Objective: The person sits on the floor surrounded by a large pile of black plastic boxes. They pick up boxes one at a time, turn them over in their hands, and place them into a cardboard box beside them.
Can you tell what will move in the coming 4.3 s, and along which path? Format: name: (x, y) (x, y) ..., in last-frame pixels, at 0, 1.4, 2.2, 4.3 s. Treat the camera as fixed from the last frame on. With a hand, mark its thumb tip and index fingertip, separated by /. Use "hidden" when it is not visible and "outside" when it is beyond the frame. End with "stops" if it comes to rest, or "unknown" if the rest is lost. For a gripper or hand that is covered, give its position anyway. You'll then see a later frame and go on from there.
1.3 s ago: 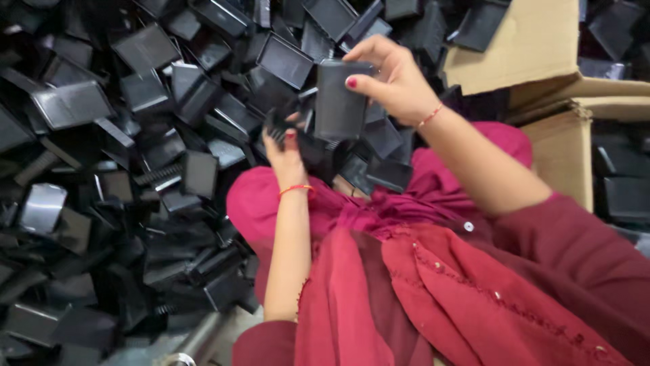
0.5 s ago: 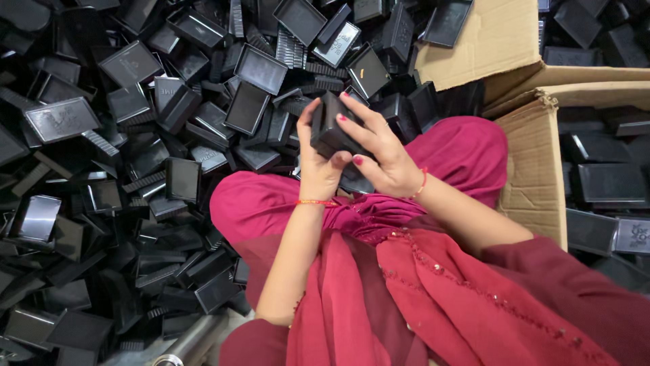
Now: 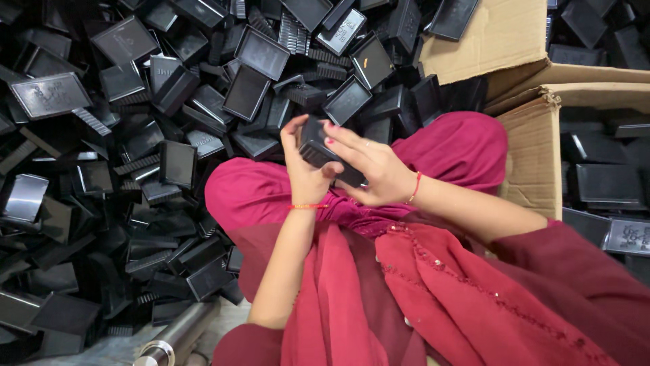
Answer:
black plastic box base: (246, 93) (246, 93) (325, 124) hidden
left hand: (339, 165)/(304, 117) (250, 109)/(233, 95) (328, 131)/(313, 110) (256, 125)/(253, 125)
right hand: (342, 185)/(331, 141) (272, 97)/(285, 73) (352, 142)/(343, 102) (577, 184)/(599, 175)

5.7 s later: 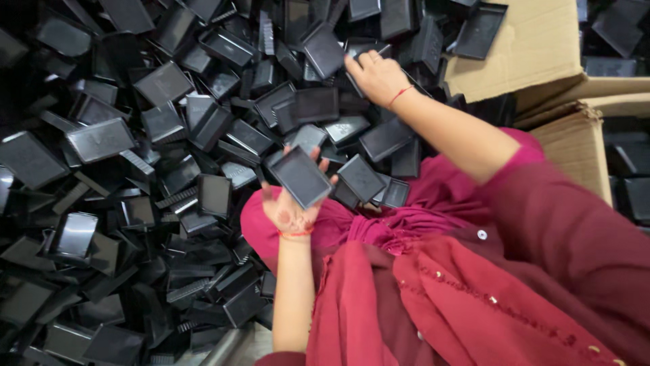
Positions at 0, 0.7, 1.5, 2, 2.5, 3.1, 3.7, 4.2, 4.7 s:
black plastic box base: (302, 177) (383, 186) (369, 223) (631, 158) hidden hidden hidden hidden hidden
black plastic box lid: (366, 61) (392, 157) (362, 214) (629, 149) hidden hidden hidden hidden hidden
black plastic box half: (308, 140) (308, 140) (308, 140) (308, 140) (306, 149) (320, 138) (277, 160) (287, 153) (287, 156)
left hand: (269, 190)/(289, 153) (383, 189)/(356, 138) (331, 201)/(326, 185) (338, 166)/(341, 158) (302, 161)/(292, 155) (335, 146)/(311, 123) (252, 153)/(273, 137) (268, 148)/(283, 135) (272, 150)/(278, 140)
right hand: (356, 72)/(347, 56) (404, 185)/(402, 148) (378, 239)/(368, 204) (608, 184)/(637, 152) (641, 190)/outside (353, 174)/(349, 154) (275, 139)/(247, 126) (246, 104)/(226, 78) (227, 105)/(225, 84)

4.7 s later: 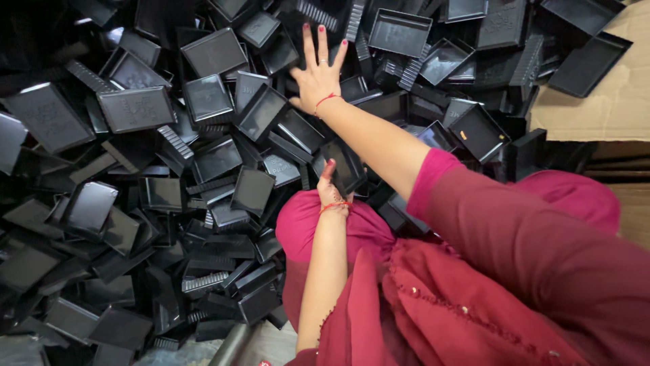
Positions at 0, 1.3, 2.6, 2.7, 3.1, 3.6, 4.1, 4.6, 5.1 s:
black plastic box half: (340, 166) (425, 206) (502, 257) (504, 260) (497, 259) (501, 262) (500, 261) (498, 288) outside
black plastic box half: hidden (458, 205) (515, 248) (516, 252) (516, 250) (512, 256) (510, 255) (500, 283) outside
left hand: (331, 161)/(336, 148) (420, 208)/(412, 171) (511, 279)/(477, 211) (512, 287)/(482, 215) (510, 290)/(480, 217) (511, 294)/(480, 216) (510, 300)/(469, 224) (483, 290)/(459, 245) (549, 236)/(542, 207)
right hand: (292, 101)/(293, 76) (484, 212)/(472, 195) (528, 284)/(535, 268) (530, 291)/(541, 277) (520, 289)/(519, 274) (528, 294)/(536, 274) (524, 303)/(528, 280) (506, 303)/(511, 274) outside

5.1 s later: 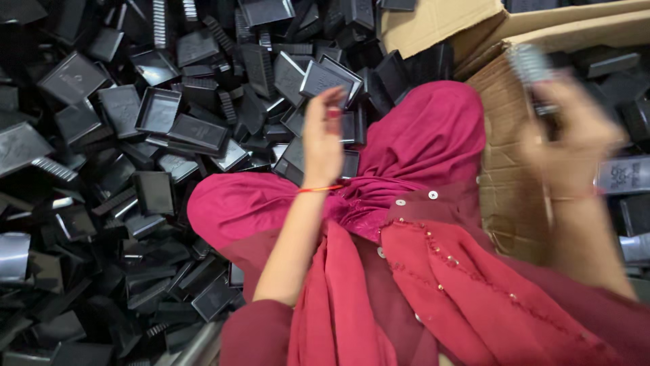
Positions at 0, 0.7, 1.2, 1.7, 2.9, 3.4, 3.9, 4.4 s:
black plastic box base: (198, 133) (198, 133) (203, 127) (210, 135) (304, 140) (307, 142) (310, 154) (297, 193)
black plastic box lid: hidden hidden hidden hidden (314, 125) (313, 133) (313, 147) (296, 183)
black embossed plastic lid: (327, 81) (327, 81) (327, 81) (338, 40) (333, 63) stops
left hand: (333, 107)/(339, 91) (195, 169)/(189, 167) (212, 138)/(207, 112) (247, 152)/(225, 124) (309, 146)/(281, 113) (312, 155)/(284, 124) (309, 159)/(285, 132) (262, 175)/(272, 177)
right hand: (536, 115)/(547, 96) (294, 133)/(276, 104) (309, 122)/(283, 100) (344, 67)/(340, 37) (325, 141)/(314, 109) (323, 144)/(311, 118) (322, 172)/(305, 131) (313, 202)/(296, 168)

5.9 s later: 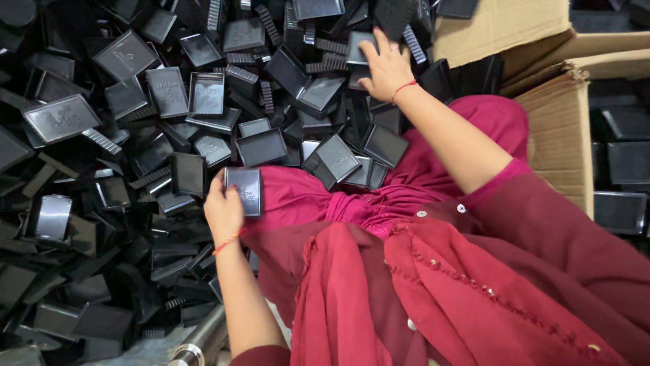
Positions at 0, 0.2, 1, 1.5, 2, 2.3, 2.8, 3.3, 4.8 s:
black embossed plastic lid: (243, 191) (247, 188) (347, 153) (344, 196) hidden hidden hidden hidden hidden
black plastic box half: (362, 48) (356, 68) (354, 143) (345, 183) hidden hidden hidden hidden hidden
black plastic box base: (262, 147) (262, 147) (262, 147) (262, 147) (262, 147) (262, 147) (241, 171) (228, 187) (349, 150)
black plastic box lid: (385, 145) (385, 145) (385, 145) (385, 145) (385, 145) (385, 145) (389, 151) (413, 108) (354, 143)
left hand: (238, 181)/(223, 164) (261, 194)/(226, 175) (347, 156)/(329, 124) (338, 179)/(328, 169) (282, 168)/(264, 147) (273, 170)/(261, 150) (232, 175)/(234, 173) (247, 199)/(216, 193) (360, 160)/(327, 125)
right hand: (359, 83)/(359, 43) (354, 90)/(357, 53) (363, 165)/(352, 130) (361, 205)/(349, 176) unknown

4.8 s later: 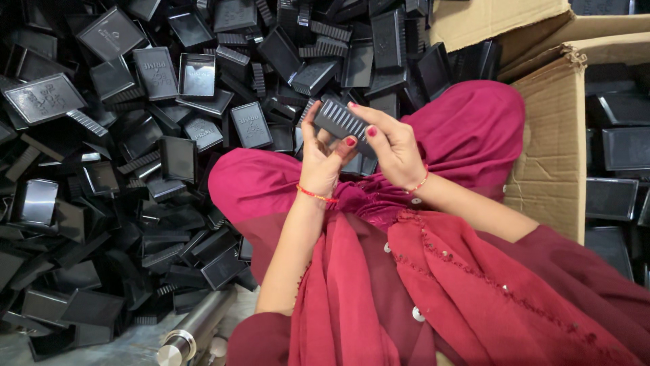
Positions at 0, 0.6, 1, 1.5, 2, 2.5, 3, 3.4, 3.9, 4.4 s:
black plastic box base: (340, 130) (353, 173) outside hidden hidden hidden hidden hidden hidden hidden
black plastic box lid: (345, 123) (354, 159) outside hidden hidden hidden hidden hidden hidden hidden
black plastic box base: hidden hidden hidden hidden hidden (227, 60) (236, 66) (316, 101) (339, 130) (337, 148)
black embossed plastic lid: hidden hidden hidden hidden hidden (352, 68) (384, 69) (341, 96) (348, 123) (341, 141)
left hand: (352, 141)/(319, 106) (321, 140)/(324, 142) (263, 126)/(258, 123) (255, 138)/(228, 123) (273, 129)/(244, 107) (237, 84)/(237, 81) (234, 78)/(224, 76) (328, 127)/(310, 93) (345, 136)/(313, 89) (327, 141)/(306, 120)
right hand: (366, 131)/(354, 109) (370, 178)/(360, 149) outside (412, 106)/(410, 86) (297, 117)/(295, 101) (370, 84)/(378, 71) (400, 88)/(400, 43) (353, 112)/(351, 78) (367, 130)/(353, 95) (348, 168)/(338, 125)

